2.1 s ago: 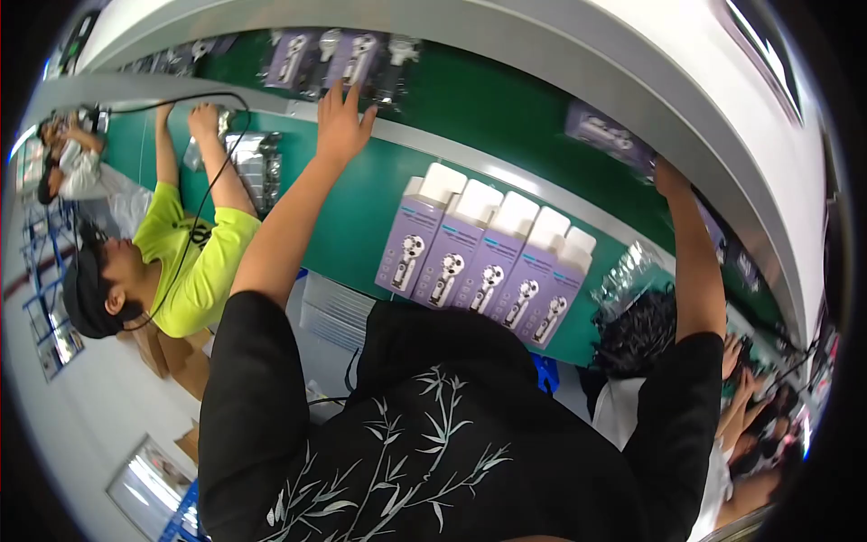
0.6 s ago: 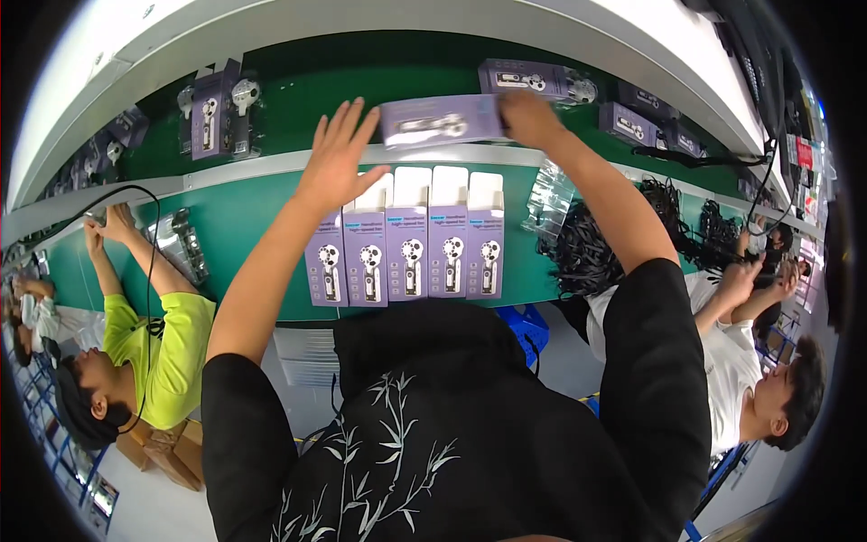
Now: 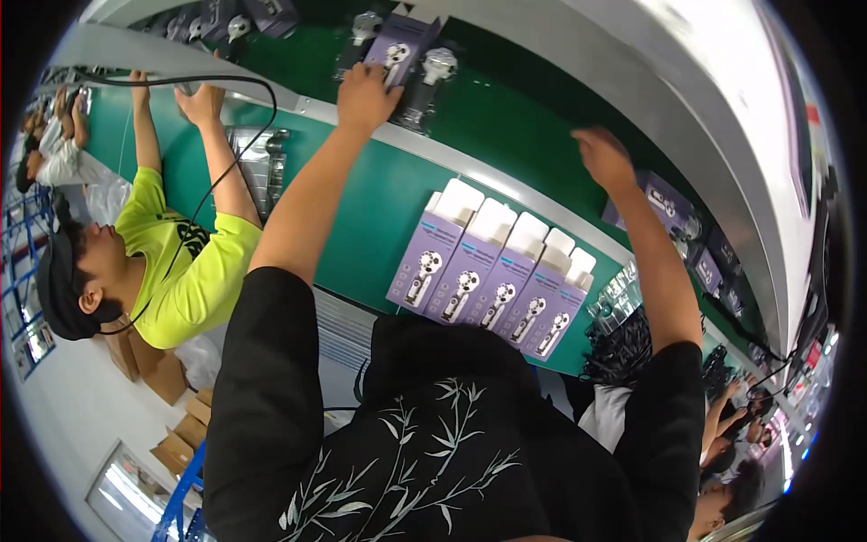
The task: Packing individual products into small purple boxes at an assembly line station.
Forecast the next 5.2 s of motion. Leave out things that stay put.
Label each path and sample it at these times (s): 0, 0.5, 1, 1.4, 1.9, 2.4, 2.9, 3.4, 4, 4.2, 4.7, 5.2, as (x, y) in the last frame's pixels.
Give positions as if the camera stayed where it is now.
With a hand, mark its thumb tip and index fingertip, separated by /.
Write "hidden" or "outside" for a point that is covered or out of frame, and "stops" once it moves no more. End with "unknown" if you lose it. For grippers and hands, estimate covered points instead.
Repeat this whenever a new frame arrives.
purple product box: (400, 47) (421, 55) (556, 133) (600, 138) (614, 150) (631, 165) (653, 185) (653, 185) (653, 185) (653, 185) (653, 185) hidden
purple product box: (427, 257) (427, 257) (427, 257) (427, 257) (440, 248) (390, 267) (515, 220) (627, 202) (625, 202) (625, 203) (624, 203) hidden
purple product box: (466, 275) (466, 275) (466, 275) (466, 275) (466, 275) (466, 275) (466, 275) (469, 264) (380, 235) (385, 246) (423, 248) (437, 259)
purple product box: hidden hidden hidden hidden hidden hidden (455, 68) (455, 68) (362, 13) (403, 26) (465, 273) (469, 275)
handheld fan in clear tray: (429, 84) (461, 121) (612, 136) (649, 176) (659, 189) (671, 207) (687, 233) (687, 233) hidden hidden hidden hidden
handheld fan in clear tray: (359, 41) (359, 41) (359, 41) (359, 41) (415, 73) (429, 129) (587, 233) hidden hidden hidden hidden hidden
handheld fan in clear tray: hidden hidden hidden hidden hidden hidden (323, 62) (323, 62) (323, 62) (323, 62) (323, 62) (342, 72)
left hand: (394, 88)/(381, 70) (422, 99)/(408, 74) (514, 159)/(540, 127) (452, 121)/(445, 86) (440, 281)/(407, 248) (396, 281)/(373, 248) (459, 240)/(446, 180) (457, 297)/(439, 259) (374, 271)/(353, 236) (377, 272)/(360, 241) (413, 263)/(402, 225) (381, 227)/(370, 202)
right hand: (587, 145)/(580, 136) (485, 111)/(476, 98) (630, 134)/(637, 128) (662, 173)/(661, 161) (465, 65)/(450, 58) (489, 131)/(478, 109) (570, 230)/(570, 212) (598, 215)/(599, 199) (401, 47)/(427, 6) (430, 60)/(462, 22) (441, 318)/(484, 298) (386, 68)/(374, 66)

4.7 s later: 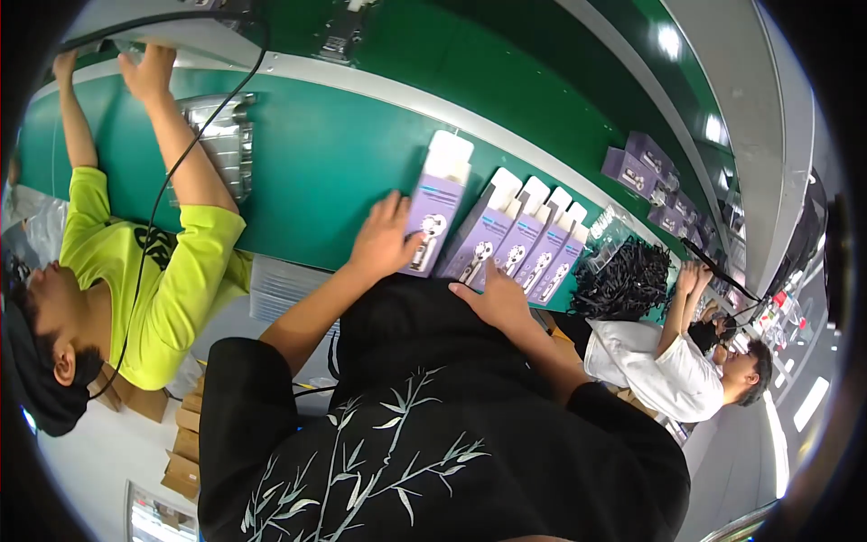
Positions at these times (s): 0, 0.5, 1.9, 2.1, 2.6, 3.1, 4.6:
purple product box: (433, 217) (447, 226) (447, 226) (446, 225) (410, 184) (364, 169) hidden
purple product box: outside outside (612, 152) hidden hidden hidden hidden
handheld fan in clear tray: (345, 27) (358, 22) (628, 159) hidden hidden hidden hidden
handheld fan in clear tray: hidden hidden (361, 25) (361, 25) (361, 25) (409, 57) hidden
left hand: (420, 232)/(405, 192) (384, 198)/(367, 171) (495, 179)/(530, 165) (441, 236)/(427, 193) (405, 237)/(383, 196) (358, 221)/(336, 181) (418, 42)/(425, 13)
right hand: (457, 286)/(493, 260) (389, 17)/(372, 15) (600, 148)/(601, 135) (644, 140)/(655, 133) (491, 18)/(481, 16) (448, 54)/(440, 35) (617, 118)/(615, 102)

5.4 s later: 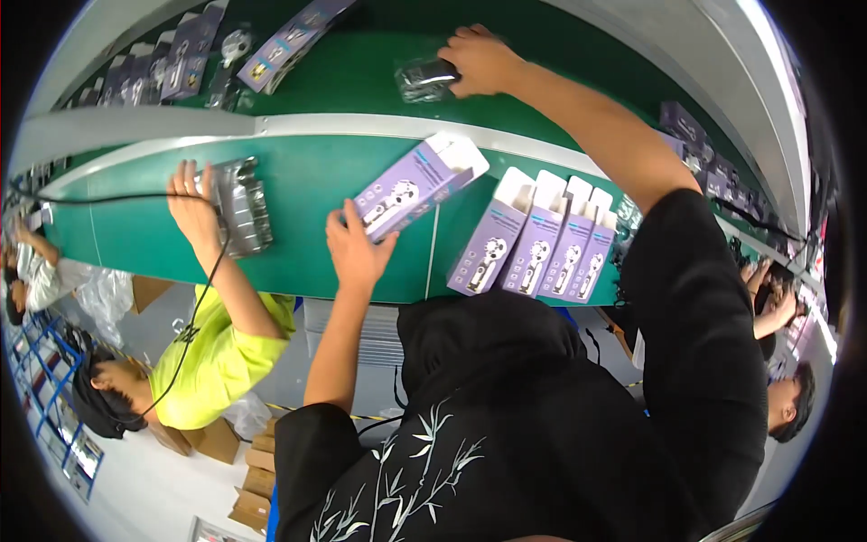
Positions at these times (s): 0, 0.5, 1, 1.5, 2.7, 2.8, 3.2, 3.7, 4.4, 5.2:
purple product box: (413, 183) (508, 175) (616, 94) (661, 105) (661, 105) (661, 105) hidden hidden hidden hidden
purple product box: (291, 43) (291, 43) (291, 43) (367, 27) (426, 255) (495, 250) (601, 90) (664, 137) hidden hidden
purple product box: (194, 51) (194, 51) (194, 51) (194, 51) (194, 51) (194, 51) (194, 51) (194, 51) (326, 98) (375, 72)
handheld fan in clear tray: (433, 77) (534, 145) hidden hidden hidden hidden hidden hidden hidden hidden
handheld fan in clear tray: (228, 65) (228, 65) (228, 65) (228, 65) (496, 150) (525, 144) (644, 101) hidden hidden hidden
handheld fan in clear tray: hidden hidden hidden hidden hidden (206, 77) (206, 77) (206, 77) (206, 77) outside
left hand: (390, 235)/(353, 207) (445, 205)/(415, 153) (403, 204)/(374, 176) (375, 65)/(340, 44) (418, 232)/(372, 193) (437, 218)/(400, 166) (409, 262)/(379, 236) (378, 188)/(353, 162) (368, 196)/(350, 161) (428, 141)/(399, 116)
right hand: (461, 81)/(454, 60) (534, 157)/(533, 148) (662, 111)/(665, 94) (599, 132)/(586, 117) (512, 137)/(505, 119) (517, 142)/(512, 127) (633, 98)/(632, 86) (680, 151)/(677, 136) (355, 37)/(345, 33) (447, 2)/outside

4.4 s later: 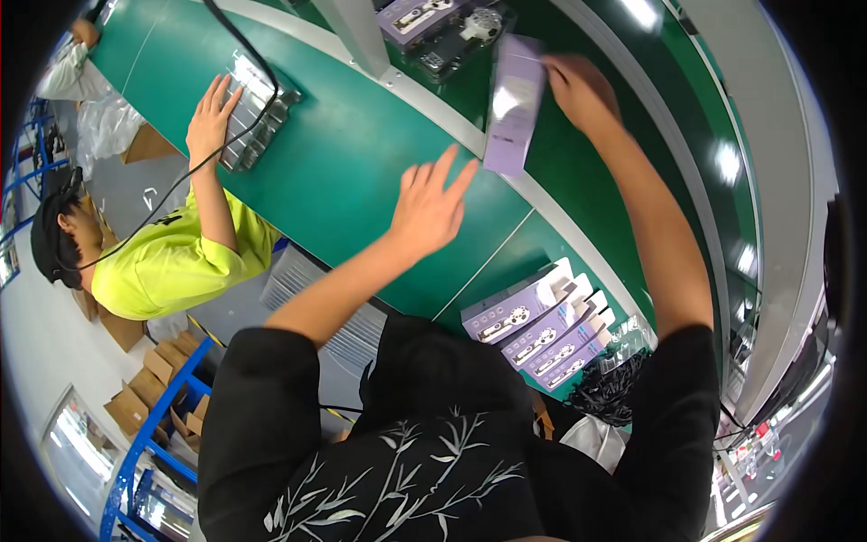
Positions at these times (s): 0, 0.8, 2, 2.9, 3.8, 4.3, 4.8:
purple product box: (512, 309) (512, 309) (509, 295) (456, 249) (617, 223) (651, 257) hidden
purple product box: (515, 106) (573, 136) (678, 245) hidden (710, 292) (710, 292) hidden
purple product box: (420, 16) (420, 16) (420, 16) (420, 16) (420, 16) (607, 226) (476, 300)
purple product box: hidden hidden (661, 151) (661, 151) (661, 151) (661, 151) (540, 76)
handheld fan in clear tray: (461, 41) (607, 84) hidden hidden (709, 317) hidden hidden
handheld fan in clear tray: hidden (407, 19) (407, 19) (470, 68) (656, 262) hidden hidden
left hand: (457, 200)/(474, 162) (530, 194)/(520, 156) (481, 332)/(476, 286) (428, 293)/(417, 249) (589, 240)/(600, 189) (572, 250)/(574, 214) (447, 284)/(445, 265)
right hand: (554, 78)/(548, 67) (618, 110)/(622, 90) (681, 272)/(688, 265) (490, 63)/(482, 51) (660, 278)/(664, 267) (675, 278)/(678, 264) (560, 54)/(566, 43)

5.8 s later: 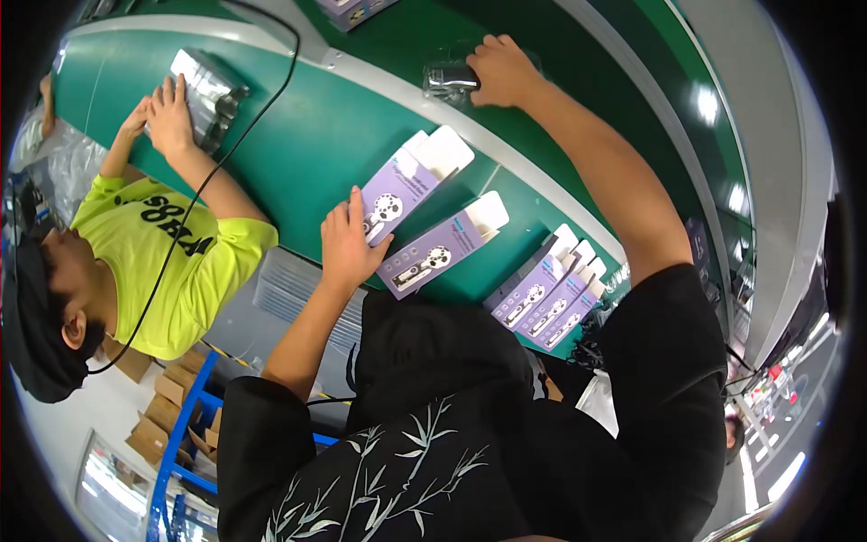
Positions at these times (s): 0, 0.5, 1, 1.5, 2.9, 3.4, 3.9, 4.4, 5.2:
purple product box: (570, 317) (570, 317) (570, 317) (570, 319) (516, 279) (516, 286) (516, 289) (522, 295) (524, 304)
purple product box: (440, 248) (440, 248) (440, 248) (471, 231) (424, 204) (420, 200) (415, 209) (421, 236) (419, 242)
purple product box: (406, 183) (550, 211) (631, 235) (651, 259) stops
handheld fan in clear tray: (461, 79) (605, 206) (661, 271) (681, 293) stops
left hand: (382, 237)/(354, 192) (513, 234)/(543, 187) (475, 236)/(475, 192) (468, 260)/(440, 237) (426, 243)/(411, 193) (414, 241)/(398, 194) (411, 248)/(393, 201) (438, 268)/(406, 218) (438, 277)/(403, 229)
right hand: (486, 85)/(480, 69) (600, 214)/(604, 199) (659, 274)/(661, 269) (569, 302)/(582, 297) (494, 279)/(502, 271) (495, 289)/(498, 280) (495, 293)/(502, 277) (497, 301)/(505, 285) (499, 305)/(501, 286)

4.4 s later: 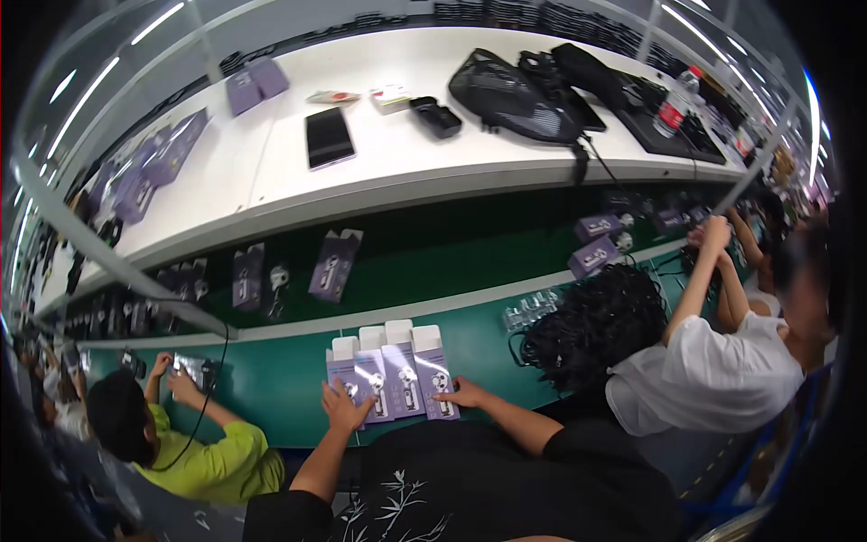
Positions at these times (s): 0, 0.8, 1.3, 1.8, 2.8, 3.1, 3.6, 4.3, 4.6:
purple product box: (435, 379) (436, 383) (422, 385) (400, 382) (370, 383) stops
purple product box: (344, 383) (339, 384) (323, 393) (311, 395) (287, 396) (289, 408) stops
purple product box: (335, 266) (335, 266) (335, 266) (339, 256) (398, 373) stops
purple product box: (248, 278) (248, 278) (248, 278) (248, 278) (248, 278) (248, 278) (300, 286) (306, 301) (412, 256)
handheld fan in clear tray: (278, 289) (278, 289) (278, 289) (278, 289) (278, 289) (302, 280) (335, 278) (332, 281) (444, 244)
left hand: (372, 400)/(334, 380) (372, 404)/(330, 384) (361, 379)/(328, 364) (358, 291)/(330, 275) (313, 424)/(294, 408) (292, 344)/(280, 330) (308, 290)/(294, 273) (310, 349)/(295, 309) (310, 365)/(288, 336)
right hand: (434, 399)/(452, 389) (439, 401)/(446, 391) (434, 406)/(442, 395) (419, 406)/(430, 396) (369, 308)/(364, 291) (321, 281)/(313, 269) (364, 295)/(363, 290) (381, 289)/(367, 278) (470, 257)/(463, 241)

